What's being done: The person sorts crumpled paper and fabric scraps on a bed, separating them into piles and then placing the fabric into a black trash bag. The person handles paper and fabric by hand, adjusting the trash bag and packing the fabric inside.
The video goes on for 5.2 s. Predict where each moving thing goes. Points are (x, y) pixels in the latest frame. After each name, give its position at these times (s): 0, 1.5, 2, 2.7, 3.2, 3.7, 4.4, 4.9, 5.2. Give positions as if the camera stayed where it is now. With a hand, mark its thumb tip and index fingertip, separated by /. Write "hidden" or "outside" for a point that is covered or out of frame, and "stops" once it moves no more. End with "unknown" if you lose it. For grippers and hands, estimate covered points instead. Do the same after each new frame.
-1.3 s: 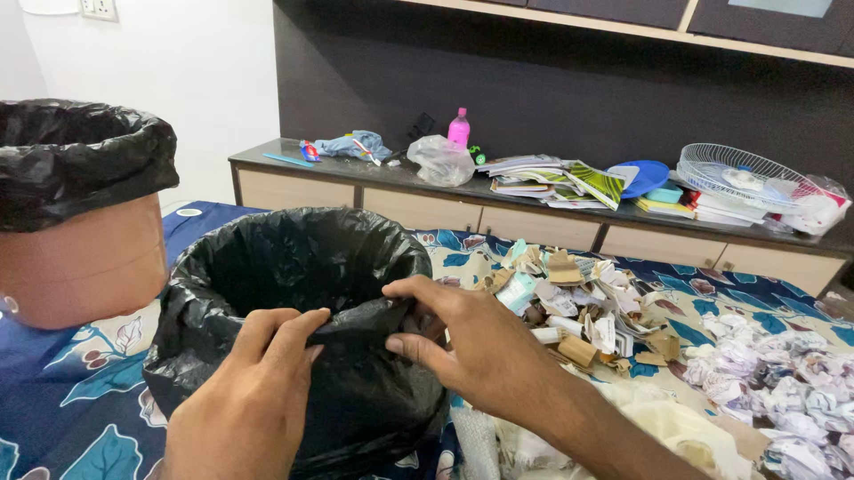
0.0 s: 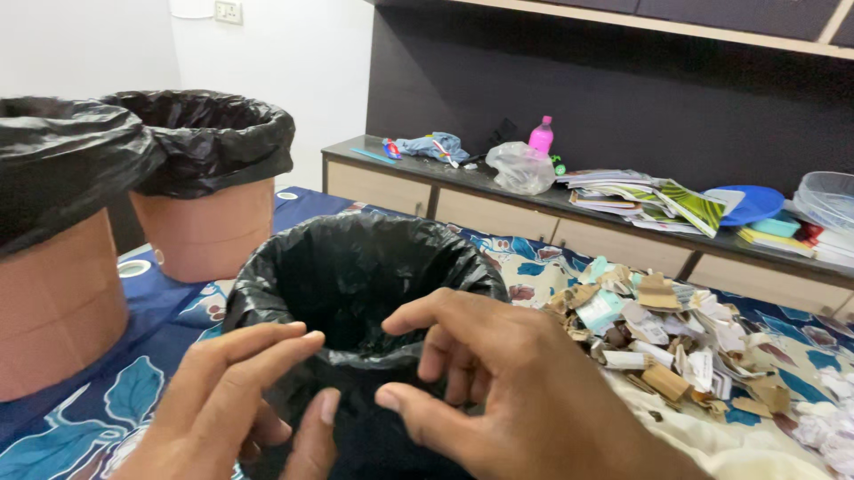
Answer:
orange bin with loose black liner: (53, 247) outside outside (239, 195) (386, 194) (440, 213) (469, 225) (467, 225) (467, 208)
left hand: (334, 395)/(312, 333) (30, 233)/(12, 193) (16, 215)/outside (264, 165)/(271, 126) (391, 182)/(396, 151) (435, 208)/(436, 171) (432, 202)/(443, 178) (436, 213)/(434, 173) (407, 192)/(401, 160)
right hand: (401, 406)/(395, 332) (59, 326)/(87, 266) (105, 269)/(134, 167) (310, 165)/(317, 117) (419, 174)/(430, 150) (468, 202)/(476, 188) (498, 211)/(505, 190) (493, 218)/(505, 171) (460, 207)/(466, 179)

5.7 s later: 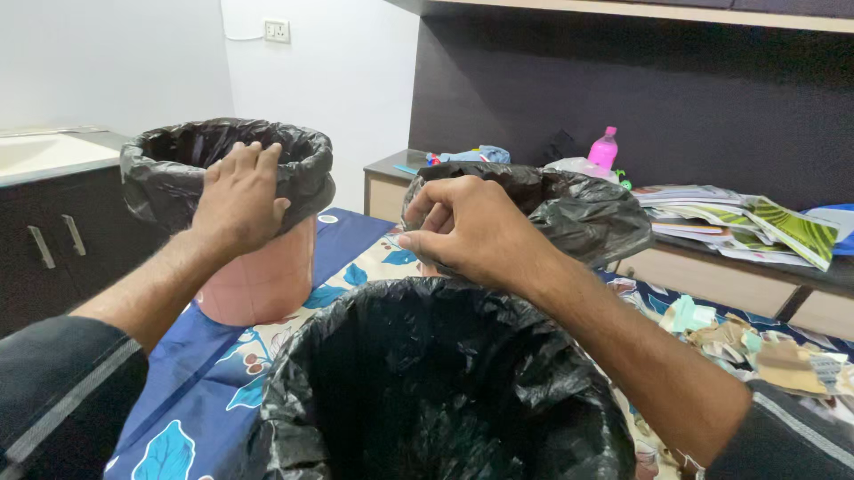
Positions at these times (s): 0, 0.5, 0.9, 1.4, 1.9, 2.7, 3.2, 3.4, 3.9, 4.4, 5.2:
orange bin with loose black liner: (527, 253) (527, 253) (527, 253) (527, 253) (527, 253) (527, 253) (527, 253) (527, 253) (505, 273) (448, 247) (412, 246)
orange bin with black liner: (240, 224) (239, 217) (246, 207) (344, 163) (475, 127) (680, 260) (641, 267) (639, 269) (628, 265) (601, 268) (593, 291)
left hand: (288, 203)/(275, 143) (264, 192)/(260, 180) (264, 183)/(262, 164) (352, 147)/(353, 130) (469, 133)/(473, 112) (633, 221)/(645, 204) (611, 240)/(615, 213) (592, 262)/(578, 196) (520, 256)/(514, 236) (473, 254)/(465, 230) (441, 259)/(430, 234)
right hand: (406, 243)/(415, 226) (393, 240)/(405, 228) (405, 239)/(416, 228) (500, 182)/(503, 167) (609, 179)/(610, 165) (704, 236)/(713, 213) (678, 250)/(677, 231) (679, 252)/(672, 233) (670, 248)/(663, 231) (645, 240)/(640, 224) (631, 271)/(635, 255)

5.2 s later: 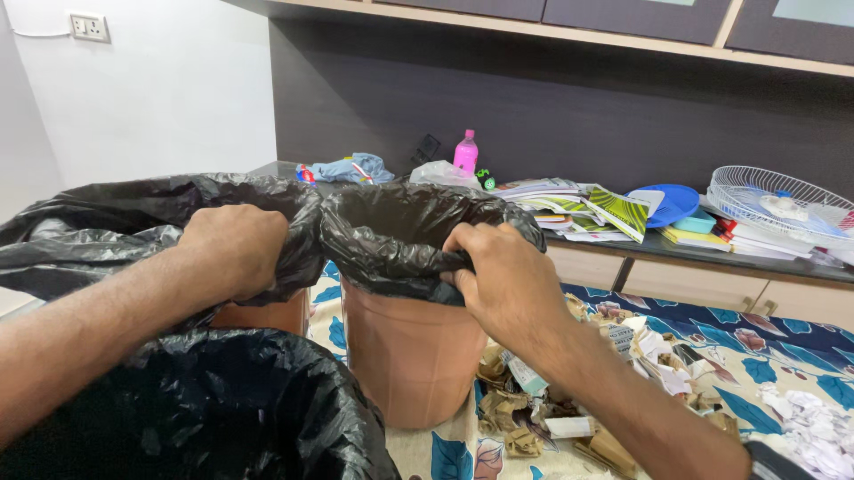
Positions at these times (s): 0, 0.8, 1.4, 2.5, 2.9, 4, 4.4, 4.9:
orange bin with loose black liner: (200, 280) (202, 273) (195, 277) (268, 331) stops
orange bin with black liner: (420, 300) (431, 299) (438, 315) stops
left hand: (269, 285)/(255, 258) (266, 256)/(263, 250) (298, 291)/(274, 240) outside outside outside outside/(640, 442) outside/(666, 460)
right hand: (452, 275)/(456, 257) (498, 273)/(486, 259) (515, 300)/(492, 241) outside outside outside outside/(696, 466) outside/(710, 418)

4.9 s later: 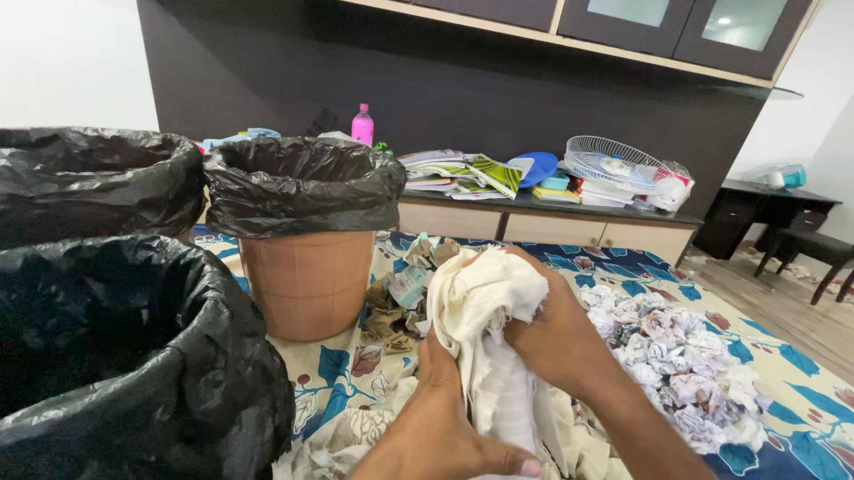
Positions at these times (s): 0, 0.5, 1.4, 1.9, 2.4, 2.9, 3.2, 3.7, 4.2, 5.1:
bundle of frayed cream fabric with a long strip: (486, 320) (433, 343) (400, 309) (281, 209) (90, 134) outside outside (9, 314) (33, 396) (142, 341)
left hand: (532, 446)/(448, 295) (421, 339)/(415, 291) (396, 343)/(375, 301) (273, 313)/(235, 224) (79, 243)/(67, 162) outside outside outside outside (104, 374)/(137, 325)
right hand: (494, 324)/(478, 268) (472, 440)/(486, 305) (471, 333)/(445, 308) (345, 235)/(327, 223) (149, 157)/(143, 160) outside (0, 183)/(16, 181) (44, 341)/(71, 274) (65, 304)/(88, 273) (191, 350)/(239, 354)

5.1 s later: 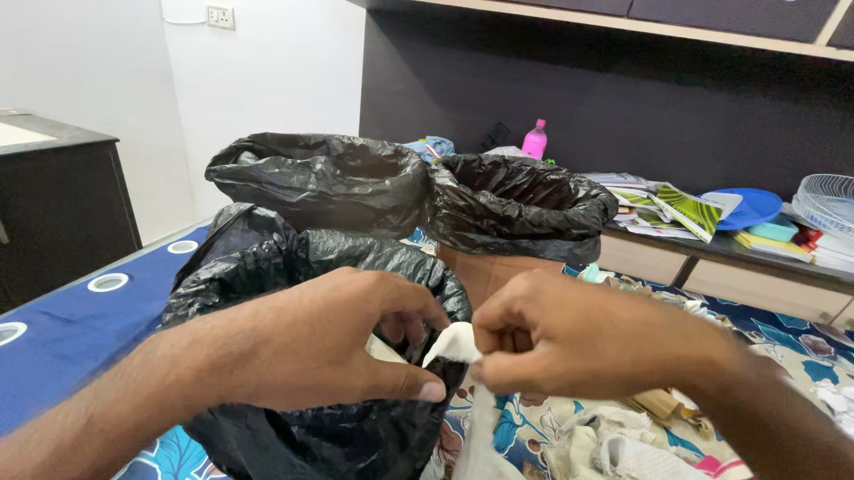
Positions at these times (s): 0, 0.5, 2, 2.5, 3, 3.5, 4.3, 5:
bundle of frayed cream fabric with a long strip: (434, 349) (404, 310) (330, 315) (334, 364) stops
left hand: (452, 387)/(445, 338) (424, 221)/(406, 233) (325, 303)/(324, 249) (322, 367)/(314, 328) (312, 363)/(298, 342) (244, 253)/(241, 257) (220, 314)/(239, 319) (183, 279)/(170, 267)
right hand: (485, 373)/(520, 387) (410, 189)/(419, 208) (407, 253)/(396, 220) (450, 273)/(439, 279) (435, 256)/(435, 280) (450, 269)/(446, 277) (460, 305)/(445, 323) (478, 278)/(478, 263)

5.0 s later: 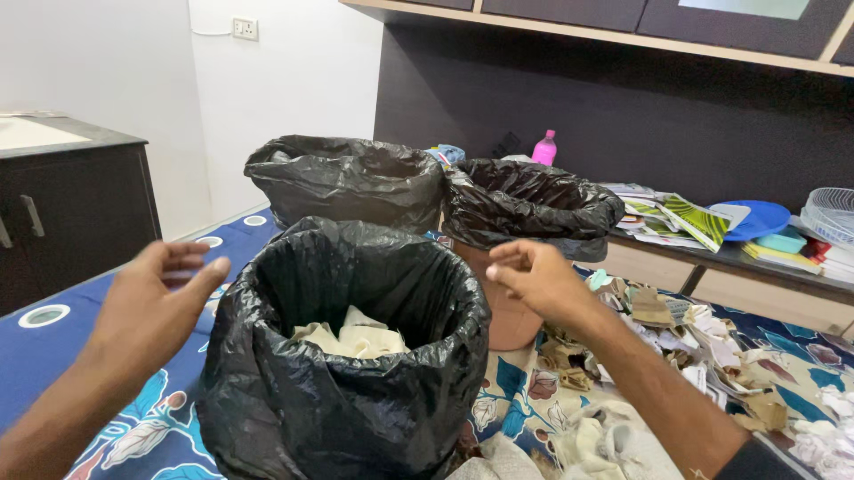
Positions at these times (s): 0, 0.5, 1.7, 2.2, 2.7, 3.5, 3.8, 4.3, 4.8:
bin draped in a black trash bag: (347, 353) (357, 365) (341, 363) (318, 354) stops
bunch of cream and white fabric scraps: (527, 464) (527, 464) (527, 464) (527, 464) outside outside outside outside (610, 444)
left hand: (222, 265)/(209, 255) (335, 314)/(325, 313) (338, 287)/(338, 285) (504, 420)/(511, 379) outside/(528, 457) outside/(523, 471) outside/(538, 433) outside/(567, 449) (618, 473)/(596, 388)
right hand: (490, 274)/(490, 260) (393, 282)/(384, 264) (387, 310)/(390, 346) (593, 448)/(568, 437) outside outside (618, 479)/(600, 464) outside/(594, 447) outside/(627, 390)

